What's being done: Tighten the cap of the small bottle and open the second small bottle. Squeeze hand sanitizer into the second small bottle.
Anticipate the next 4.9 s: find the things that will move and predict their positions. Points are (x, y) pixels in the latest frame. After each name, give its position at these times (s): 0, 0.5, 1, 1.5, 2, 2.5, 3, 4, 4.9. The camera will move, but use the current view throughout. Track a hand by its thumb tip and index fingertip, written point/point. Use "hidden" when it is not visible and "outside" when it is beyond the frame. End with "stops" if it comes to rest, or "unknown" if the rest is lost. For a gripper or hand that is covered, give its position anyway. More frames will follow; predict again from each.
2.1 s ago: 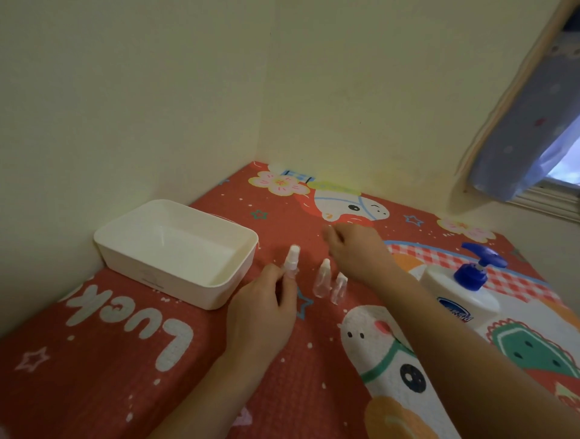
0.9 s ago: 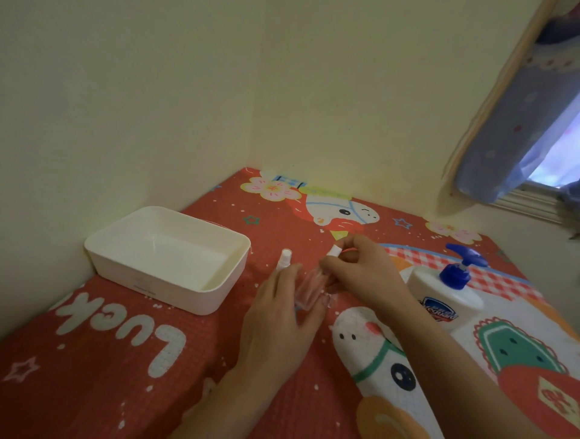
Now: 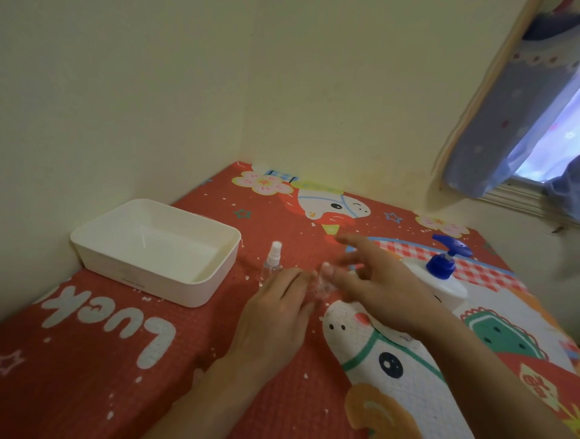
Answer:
small clear plastic bottle: (313, 283) (313, 286) (302, 280) (277, 266) (277, 266) (287, 275) (340, 284) (399, 287) (395, 276)
white spray cap with dip tube: (341, 273) (338, 282) (367, 269) (312, 279) hidden hidden hidden (360, 291) (360, 291)
white sanitizer bottle with blue pump: (435, 290) (435, 290) (435, 290) (435, 290) (435, 290) (435, 290) (435, 290) (433, 345) (428, 342)
left hand: (313, 296)/(313, 271) (311, 296)/(309, 271) (307, 289)/(301, 265) (290, 270)/(275, 254) (290, 271)/(274, 253) (301, 279)/(288, 262) (357, 289)/(346, 274) (407, 298)/(405, 267) (408, 284)/(405, 261)
right hand: (326, 262)/(325, 243) (330, 251)/(329, 271) (354, 275)/(356, 268) (313, 276)/(312, 282) (290, 282)/(299, 284) (328, 274)/(326, 277) (429, 285)/(460, 285) (413, 331)/(423, 291) (434, 261)/(424, 279)

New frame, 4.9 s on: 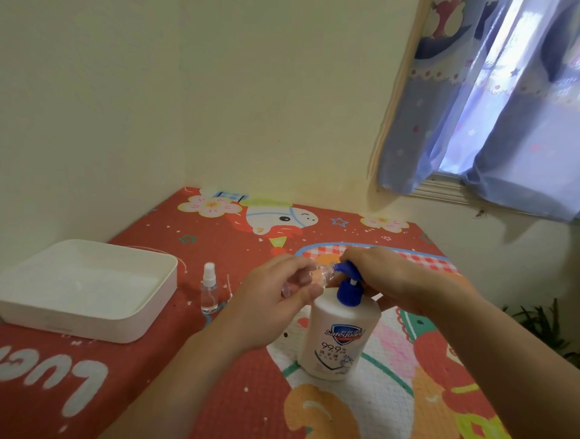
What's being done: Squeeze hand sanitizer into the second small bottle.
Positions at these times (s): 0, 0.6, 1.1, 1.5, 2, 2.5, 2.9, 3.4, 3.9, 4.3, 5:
right hand: (343, 259)/(337, 277) (345, 260)/(340, 277) (346, 281)/(348, 279) (341, 257)/(340, 281) (346, 268)/(341, 284) (343, 260)/(342, 282) (344, 286)/(345, 282) (343, 264)/(344, 282) (341, 273)/(345, 281) (343, 272)/(345, 281) (341, 254)/(341, 284)

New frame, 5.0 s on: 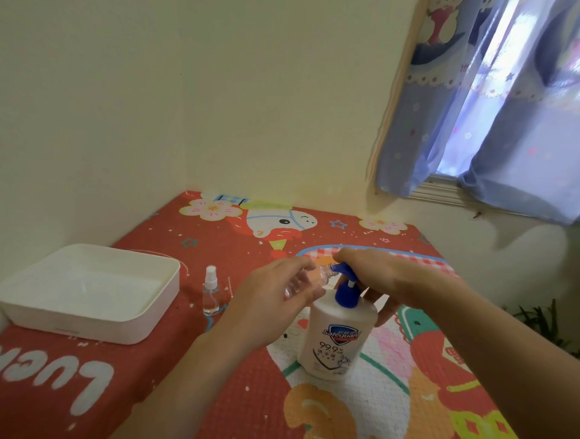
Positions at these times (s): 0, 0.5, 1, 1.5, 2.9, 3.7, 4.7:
left hand: (322, 285)/(319, 264) (319, 291)/(317, 269) (321, 291)/(312, 272) (323, 287)/(314, 271) stops
right hand: (338, 257)/(339, 286) (340, 280)/(341, 283) (343, 281)/(343, 284) (336, 241)/(336, 281) (339, 282)/(340, 280) stops

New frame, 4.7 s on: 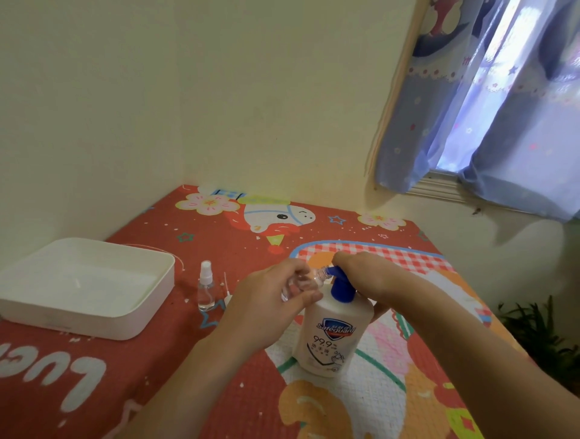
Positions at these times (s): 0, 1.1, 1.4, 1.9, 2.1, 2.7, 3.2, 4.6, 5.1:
left hand: (322, 290)/(312, 271) (319, 287)/(313, 263) (321, 282)/(315, 259) (319, 287)/(313, 266) (320, 287)/(314, 264) (319, 288)/(313, 267) (321, 282)/(316, 262) (319, 289)/(314, 269) (323, 284)/(317, 266)
right hand: (337, 277)/(337, 277) (330, 263)/(336, 277) (331, 244)/(335, 279) (338, 277)/(338, 274) (333, 271)/(336, 280) (337, 279)/(338, 278) (332, 245)/(336, 284) (340, 274)/(338, 275) (335, 245)/(337, 281)

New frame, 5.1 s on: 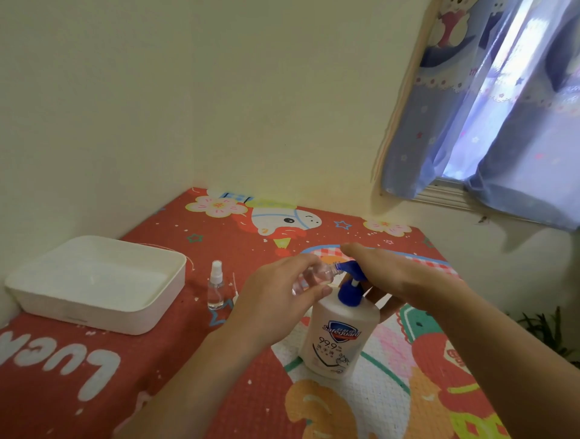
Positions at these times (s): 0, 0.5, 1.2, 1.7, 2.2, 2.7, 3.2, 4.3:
small clear plastic bottle: (314, 276) (312, 282) (312, 280) (313, 279) (313, 281) (315, 279) (315, 282) (296, 281)
white sanitizer bottle with blue pump: (340, 329) (339, 329) (339, 329) (339, 331) (339, 330) (339, 330) (339, 330) (341, 313)
left hand: (331, 285)/(325, 268) (329, 289)/(323, 276) (328, 289)/(324, 269) (329, 287)/(326, 269) (331, 290)/(326, 271) (331, 287)/(326, 267) (333, 288)/(328, 268) (313, 280)/(308, 272)
right hand: (342, 248)/(343, 283) (347, 273)/(346, 274) (347, 277)/(347, 278) (341, 256)/(343, 280) (351, 277)/(349, 277) (345, 260)/(344, 278) (345, 242)/(338, 276) (336, 313)/(348, 272)

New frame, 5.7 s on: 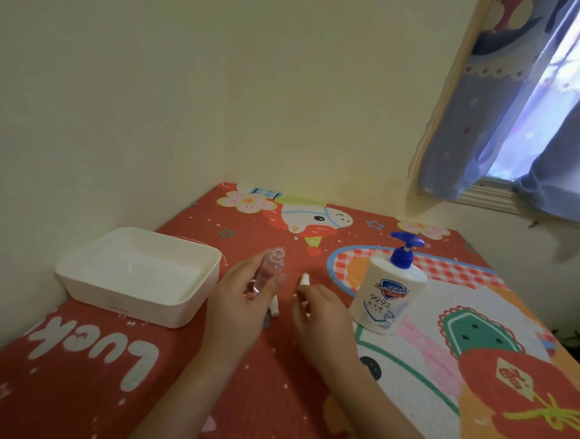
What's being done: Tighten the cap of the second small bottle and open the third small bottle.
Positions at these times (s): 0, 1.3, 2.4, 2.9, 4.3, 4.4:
small clear plastic bottle: (268, 271) (261, 283) (276, 293) (277, 293) (277, 296) (278, 298)
white spray cap with dip tube: (274, 306) (310, 246) (283, 276) stops
left hand: (283, 276)/(276, 248) (272, 281)/(262, 265) (289, 293)/(286, 283) (289, 295)/(286, 278) (294, 298)/(295, 279) (294, 301)/(293, 289)
right hand: (297, 296)/(294, 291) (317, 247)/(306, 238) (270, 256)/(317, 275) (270, 263)/(296, 269) (285, 286)/(282, 284) (287, 286)/(285, 287)

